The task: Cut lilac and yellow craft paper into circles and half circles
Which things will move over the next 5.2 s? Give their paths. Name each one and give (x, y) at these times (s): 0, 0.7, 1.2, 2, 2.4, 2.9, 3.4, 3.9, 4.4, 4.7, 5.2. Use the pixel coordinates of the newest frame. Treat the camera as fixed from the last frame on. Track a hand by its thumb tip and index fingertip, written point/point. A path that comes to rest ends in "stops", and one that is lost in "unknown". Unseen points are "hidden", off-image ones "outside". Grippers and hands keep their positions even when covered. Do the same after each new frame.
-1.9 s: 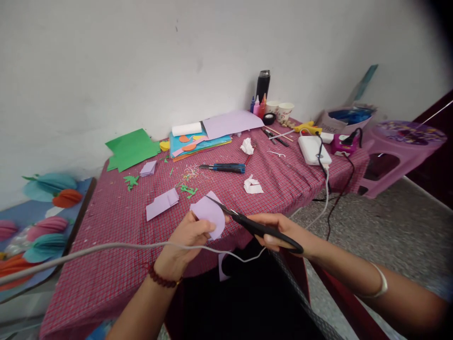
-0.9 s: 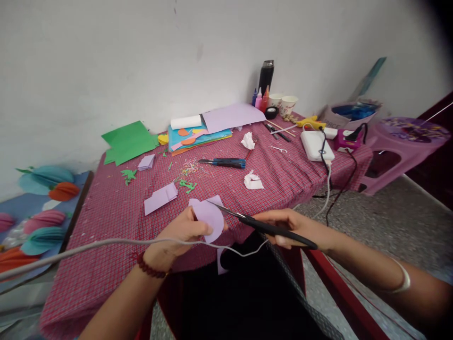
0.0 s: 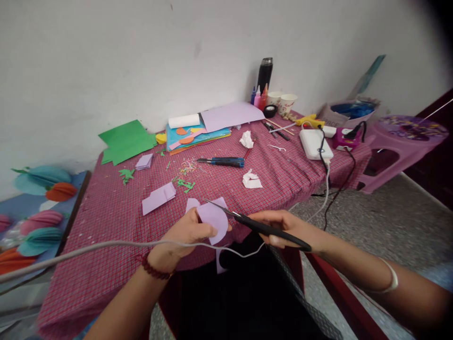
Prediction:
black-handled scissors: (259, 226) (266, 228) (266, 230) (263, 231) (261, 230) (260, 229) (226, 193) (230, 177) stops
lilac paper half circle: (214, 221) (215, 233) (215, 237) (217, 241) (216, 241) (217, 242) (184, 201) (180, 201) (180, 175) (179, 179) (177, 175)
lilac paper offcut: (222, 203) (224, 214) (226, 220) (228, 224) (227, 225) (226, 224) (230, 224) stops
left hand: (220, 234)/(224, 227) (213, 249)/(224, 244) (212, 252)/(224, 250) (213, 257)/(227, 252) (212, 256)/(225, 251) (212, 258)/(225, 254) (193, 207)/(193, 204) (186, 204)/(187, 202) (140, 186)/(139, 187) (188, 213)/(193, 210) (184, 195)/(186, 196)
right hand: (268, 245)/(242, 223) (280, 248)/(250, 227) (282, 249)/(250, 229) (276, 247)/(248, 229) (275, 246)/(247, 229) (273, 245)/(248, 229) (239, 199)/(229, 191) (180, 195)/(183, 196) (185, 173)/(189, 174) (183, 178)/(186, 179) (182, 173)/(186, 175)

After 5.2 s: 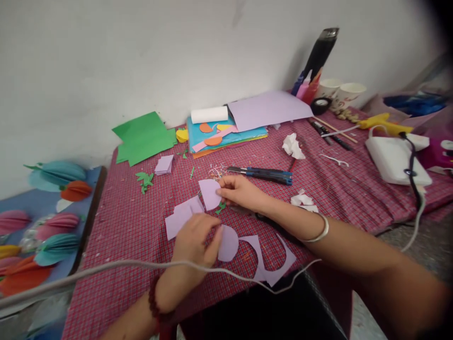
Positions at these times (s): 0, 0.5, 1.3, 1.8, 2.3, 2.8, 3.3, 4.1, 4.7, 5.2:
lilac paper half circle: (210, 194) (210, 198) (204, 206) (205, 213) (203, 213) (204, 220) (204, 210) (207, 212) (213, 184) (221, 191)
lilac paper half circle: hidden hidden hidden hidden hidden hidden (215, 222) (203, 222) stops
left hand: (223, 227)/(224, 226) (205, 211)/(204, 194) (205, 211)/(201, 208) (197, 210)/(207, 202) (207, 217)/(199, 210) (203, 216)/(201, 223) (208, 220)/(208, 219) (193, 220)/(191, 224) (168, 202)/(166, 201) unknown
right hand: (216, 192)/(222, 194) (217, 197)/(222, 200) (209, 204)/(215, 205) (208, 209)/(215, 211) (207, 209)/(214, 210) (208, 211)/(208, 203) (207, 218)/(213, 215) (208, 215)/(215, 213) (218, 187)/(222, 190) (227, 194)/(230, 194)

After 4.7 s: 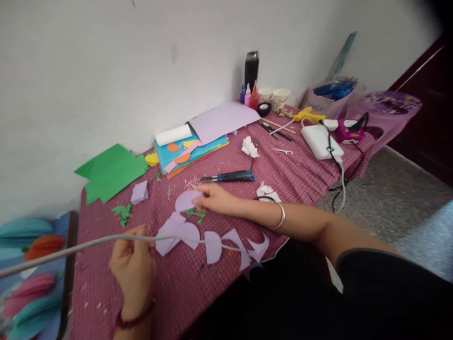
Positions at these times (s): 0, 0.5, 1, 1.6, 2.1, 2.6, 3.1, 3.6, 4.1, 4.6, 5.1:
lilac paper half circle: (187, 200) (196, 205) (204, 208) stops
right hand: (192, 202)/(196, 204) (201, 205)/(203, 205) (210, 203)/(213, 203) (213, 204)/(214, 203) stops

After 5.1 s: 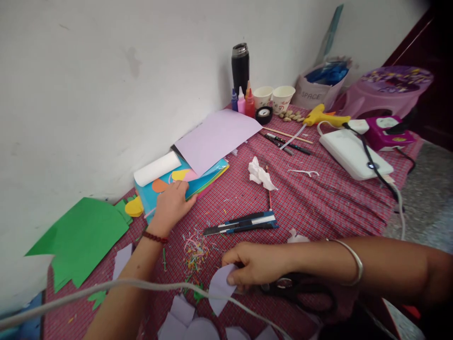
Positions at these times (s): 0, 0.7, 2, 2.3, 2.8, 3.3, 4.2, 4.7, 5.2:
lilac paper half circle: (221, 287) (221, 283) (225, 276) stops
left hand: (195, 194)/(188, 193) (192, 192)/(190, 191) (185, 185)/(184, 187) (187, 187)/(185, 189) (202, 186)/(193, 188) (205, 177)/(204, 179) (207, 187)/(208, 174) (207, 183)/(211, 176) (173, 181)/(183, 174)
right hand: (231, 285)/(235, 285) (231, 287)/(230, 289) (221, 161)/(214, 169) (218, 167)/(214, 170) (210, 175)/(207, 176) (210, 176)/(210, 178) (212, 176)/(211, 178) (211, 174)/(211, 179) (209, 181)/(214, 187)

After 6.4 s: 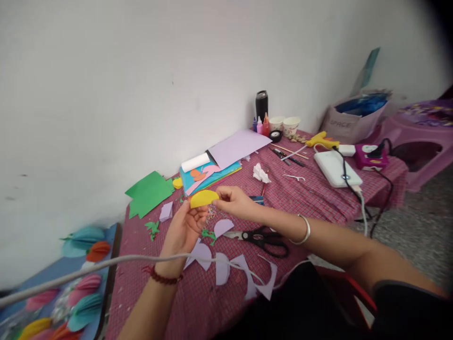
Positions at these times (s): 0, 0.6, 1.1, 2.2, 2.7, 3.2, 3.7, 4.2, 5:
yellow paper circle: (204, 198) (199, 237) (192, 238) (200, 243) (196, 243) (200, 236) (204, 240) (198, 238) (191, 241)
left hand: (191, 198)/(199, 201) (186, 235)/(197, 239) (185, 232)/(190, 237) (200, 239)/(200, 246) (209, 243)/(203, 233) (198, 243)/(196, 232) (203, 244)/(201, 234) (200, 240)/(197, 240) (199, 240)/(193, 235)
right hand: (213, 202)/(222, 205) (211, 236)/(220, 240) (202, 236)/(202, 236) (204, 249)/(203, 241) (205, 240)/(209, 241) (207, 224)/(213, 222) (206, 235)/(213, 233) (203, 237)/(208, 239) (270, 246)/(259, 235)

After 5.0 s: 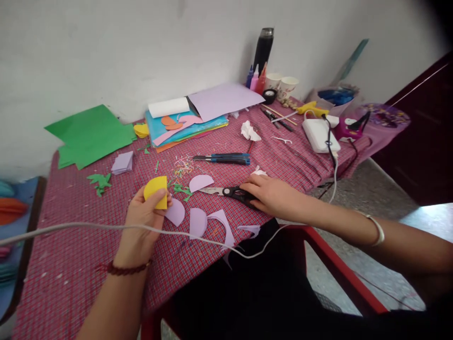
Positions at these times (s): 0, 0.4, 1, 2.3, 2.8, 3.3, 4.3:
black-handled scissors: (236, 194) (220, 191) (186, 186) (196, 189) (197, 190) stops
yellow paper circle: (157, 191) (145, 193) (139, 196) (147, 197) (149, 198) (149, 198) (145, 196)
left hand: (168, 191)/(160, 187) (157, 187)/(154, 185) (151, 186)/(152, 191) (153, 186)/(156, 192) (156, 187)/(158, 195) (156, 187)/(158, 193) (153, 186)/(154, 193)

